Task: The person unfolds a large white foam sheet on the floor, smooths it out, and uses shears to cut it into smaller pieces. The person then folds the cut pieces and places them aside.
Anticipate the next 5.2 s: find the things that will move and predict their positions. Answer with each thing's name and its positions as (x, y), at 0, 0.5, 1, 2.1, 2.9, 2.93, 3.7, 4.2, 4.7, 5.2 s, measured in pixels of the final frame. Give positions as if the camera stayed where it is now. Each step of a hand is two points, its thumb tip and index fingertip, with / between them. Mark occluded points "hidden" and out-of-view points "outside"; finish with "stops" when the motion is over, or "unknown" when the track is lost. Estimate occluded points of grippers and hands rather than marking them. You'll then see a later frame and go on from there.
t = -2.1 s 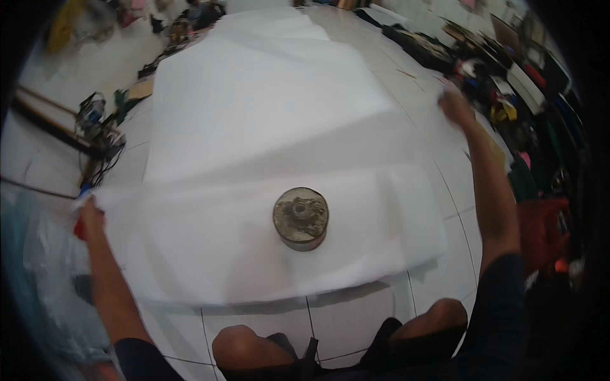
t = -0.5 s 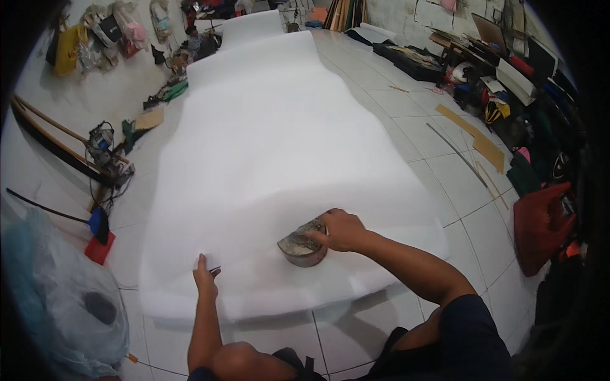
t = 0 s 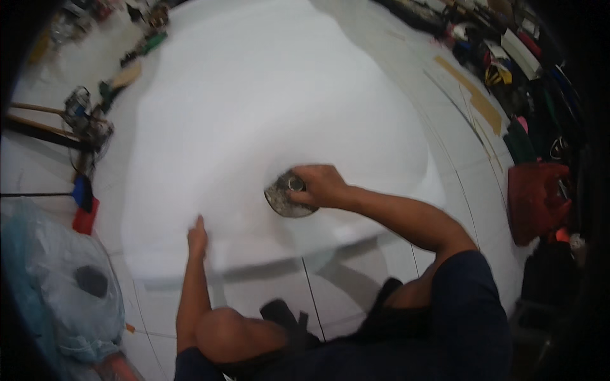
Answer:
large white foam sheet: (267, 124) (296, 147) (291, 139) (308, 142) (284, 171) (283, 171) (263, 141) (294, 127) (393, 129) (418, 122)
red tin can with crusty lid: (291, 193) (336, 295) (327, 287) (316, 293) (337, 291) (338, 290) (311, 184) (294, 174) (311, 181) (311, 181)
left hand: (206, 212)/(206, 227) (194, 228)/(191, 242) (201, 251)/(197, 251) (175, 260)/(180, 260) (183, 256)/(192, 259) (183, 256)/(193, 260) (187, 260)/(195, 266) (182, 254)/(187, 255) (238, 182)/(225, 169) (324, 149)/(317, 125)
right hand: (298, 193)/(304, 179) (338, 299)/(336, 282) (346, 282)/(349, 265) (430, 193)/(438, 195) (349, 300)/(341, 280) (348, 301)/(340, 284) (308, 189)/(318, 173) (304, 182)/(308, 157) (405, 189)/(418, 184) (412, 185)/(426, 180)

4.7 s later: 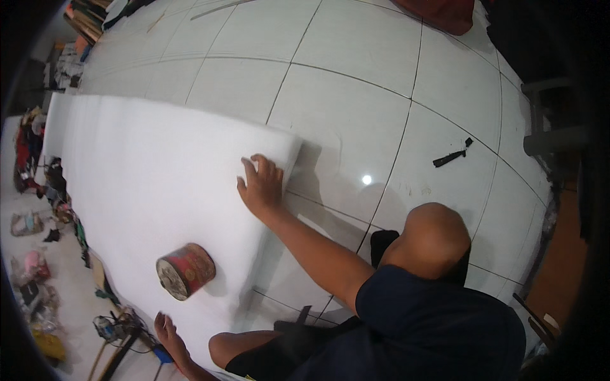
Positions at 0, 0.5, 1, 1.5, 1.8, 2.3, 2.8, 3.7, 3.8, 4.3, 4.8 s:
large white foam sheet: (162, 186) (161, 153) (164, 167) (137, 194) (138, 187) (133, 192) stops
red tin can with crusty lid: (186, 271) (186, 271) (184, 277) (171, 286) stops
left hand: (167, 320)/(162, 315) (166, 252)/(149, 244) (159, 271)/(162, 281) (247, 181)/(237, 171) (251, 157)/(250, 163) (238, 159)/(246, 160) (238, 157)/(247, 160) (233, 171)/(237, 143) (234, 170)/(239, 146) (233, 169)/(229, 160) (229, 178)/(230, 170)
right hand: (239, 181)/(242, 162) (242, 167)/(249, 141) (250, 160)/(255, 139) (271, 162)/(281, 138) (273, 172)/(274, 157) (275, 159)/(275, 146) (280, 151)/(284, 139) (258, 165)/(259, 155) (244, 175)/(247, 167) (269, 158)/(270, 145) (279, 154)/(283, 147)

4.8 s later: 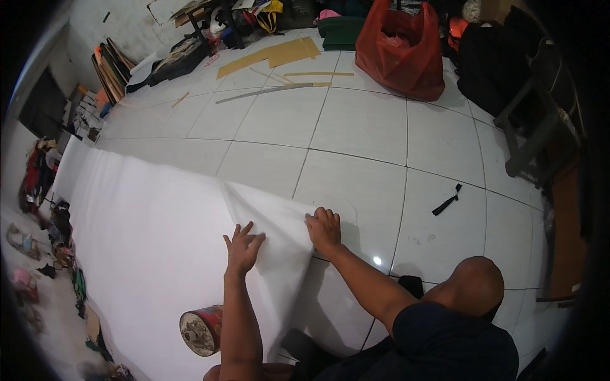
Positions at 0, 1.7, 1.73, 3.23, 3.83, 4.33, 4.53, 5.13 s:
left hand: (262, 244)/(262, 237) (259, 248)/(263, 237) (258, 246)/(262, 236) (262, 235)/(259, 224) (265, 234)/(262, 228) stops
right hand: (306, 224)/(309, 218) (298, 229)/(303, 224) (301, 230)/(305, 225) (278, 235)/(280, 231) (287, 232)/(289, 219) (299, 228)/(306, 220) (274, 236)/(281, 231) (278, 239)/(281, 230)

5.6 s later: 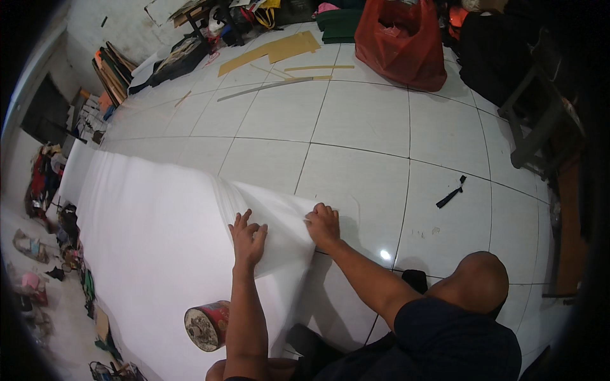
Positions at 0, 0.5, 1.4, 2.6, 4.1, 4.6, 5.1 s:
left hand: (264, 234)/(262, 230) (268, 234)/(268, 228) (275, 228)/(272, 222) (271, 227)/(269, 225) (271, 230)/(274, 219) (271, 228)/(269, 224) (272, 228)/(269, 230)
right hand: (305, 222)/(308, 210) (306, 220)/(310, 210) (294, 228)/(297, 220) (304, 226)/(308, 219) (283, 231)/(287, 223) (292, 230)/(296, 223) (310, 225)/(312, 214)

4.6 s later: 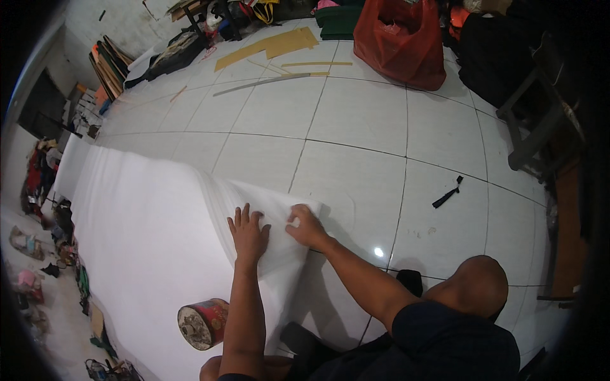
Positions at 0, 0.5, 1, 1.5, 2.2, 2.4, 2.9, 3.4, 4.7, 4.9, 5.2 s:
large white foam sheet: (167, 240) (166, 239) (166, 239) (167, 240) (167, 238) (170, 237) (168, 236) (169, 239) (177, 234) stops
right hand: (287, 227)/(291, 220) (305, 222)/(307, 210) (305, 218)/(309, 208) (293, 216)/(300, 210) (305, 218)/(309, 210) (296, 222)/(300, 217) (306, 222)/(309, 212) (289, 220)/(292, 213) (292, 219)/(296, 210) (303, 226)/(306, 218) (279, 222)/(282, 218)

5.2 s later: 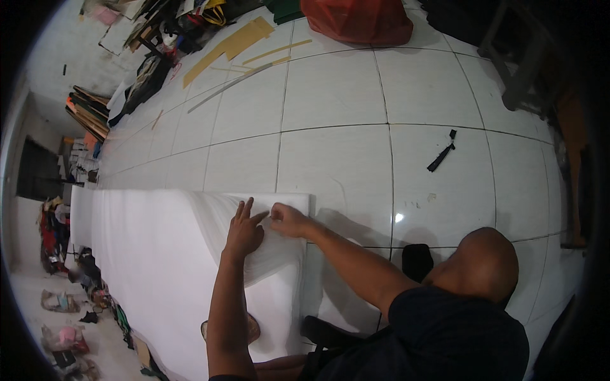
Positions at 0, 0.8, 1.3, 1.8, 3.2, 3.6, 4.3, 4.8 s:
left hand: (260, 226)/(263, 217) (258, 231)/(256, 226) (259, 226)/(258, 219) (257, 230)/(253, 229) (261, 228)/(257, 226) (259, 229)/(259, 226) stops
right hand: (271, 225)/(274, 219) (286, 218)/(290, 210) (272, 229)/(274, 220) (284, 227)/(286, 218) (285, 225)/(286, 217) (295, 213)/(297, 204) (301, 218)/(303, 210) (293, 215)/(297, 209)

